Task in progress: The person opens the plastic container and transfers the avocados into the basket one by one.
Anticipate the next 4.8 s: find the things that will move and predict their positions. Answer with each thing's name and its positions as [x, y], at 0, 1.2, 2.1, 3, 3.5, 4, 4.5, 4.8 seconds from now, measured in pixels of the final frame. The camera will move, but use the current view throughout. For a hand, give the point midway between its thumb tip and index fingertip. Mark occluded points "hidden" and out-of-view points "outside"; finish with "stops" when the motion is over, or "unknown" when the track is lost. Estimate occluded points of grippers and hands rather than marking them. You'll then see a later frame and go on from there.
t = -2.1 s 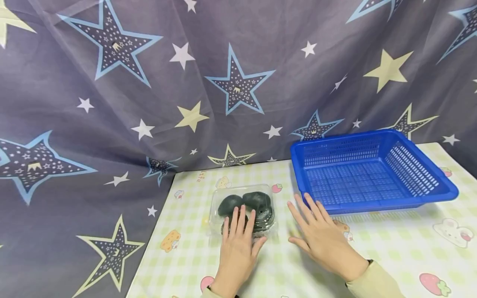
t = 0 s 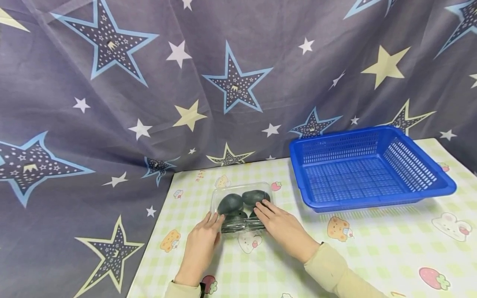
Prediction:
left hand: [216, 222] [215, 222] [213, 219] [215, 218] [215, 218] [213, 216] [210, 213] [211, 212]
right hand: [256, 216] [250, 221] [250, 221] [251, 212] [252, 216] [252, 211] [250, 208] [248, 207]

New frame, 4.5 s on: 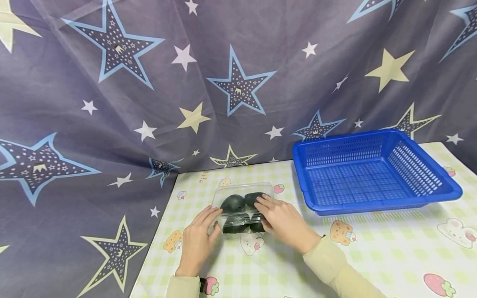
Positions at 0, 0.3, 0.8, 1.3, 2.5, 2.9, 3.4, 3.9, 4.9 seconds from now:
left hand: [213, 215] [213, 213] [214, 207] [210, 195] [201, 180] [202, 178] [202, 177] [207, 180] [207, 195]
right hand: [253, 210] [250, 208] [252, 199] [254, 191] [259, 174] [260, 171] [267, 170] [266, 175] [256, 200]

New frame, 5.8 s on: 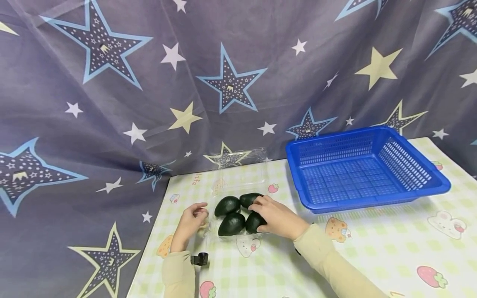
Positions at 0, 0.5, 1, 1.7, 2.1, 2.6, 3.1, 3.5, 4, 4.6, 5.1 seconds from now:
dark green avocado: [257, 221] [257, 221] [255, 222] [256, 220] [256, 218] [261, 214] [270, 207] [284, 197] [296, 189] [314, 181] [320, 184]
right hand: [246, 219] [247, 222] [248, 223] [248, 222] [247, 217] [251, 213] [261, 206] [273, 197] [285, 189] [302, 180] [309, 183]

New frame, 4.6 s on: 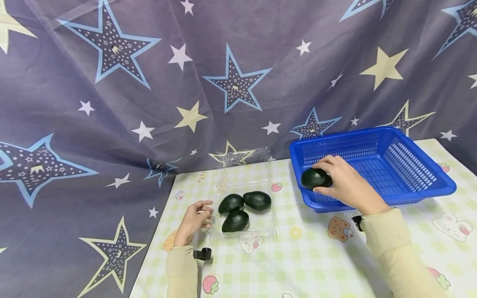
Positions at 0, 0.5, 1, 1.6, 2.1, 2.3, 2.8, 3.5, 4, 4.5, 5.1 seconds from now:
dark green avocado: [317, 180] [322, 183] [323, 189] [323, 193] [324, 194] [325, 194] [324, 195] [331, 194] [336, 194] stops
right hand: [305, 179] [312, 182] [312, 189] [311, 193] [312, 193] [312, 193] [309, 189] [296, 185] [287, 184] [267, 187] [253, 198]

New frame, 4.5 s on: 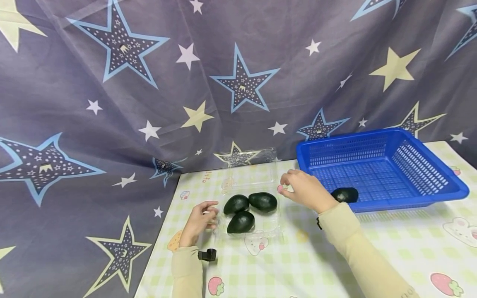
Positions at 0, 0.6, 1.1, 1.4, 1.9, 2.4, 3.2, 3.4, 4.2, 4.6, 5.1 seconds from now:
dark green avocado: [263, 202] [263, 202] [261, 202] [260, 202] [260, 206] [260, 207] [267, 196] [270, 195] [285, 189] [295, 185] [305, 182]
right hand: [273, 188] [259, 199] [253, 199] [251, 204] [251, 207] [251, 207] [257, 195] [260, 193] [274, 188] [283, 183] [294, 180]

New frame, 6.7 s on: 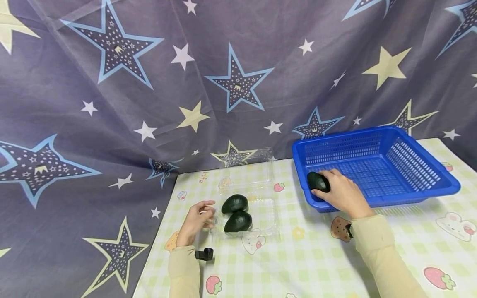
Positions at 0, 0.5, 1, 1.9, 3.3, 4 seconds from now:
right hand: [308, 180] [308, 181] [308, 180] [284, 174] [247, 195] [238, 204]

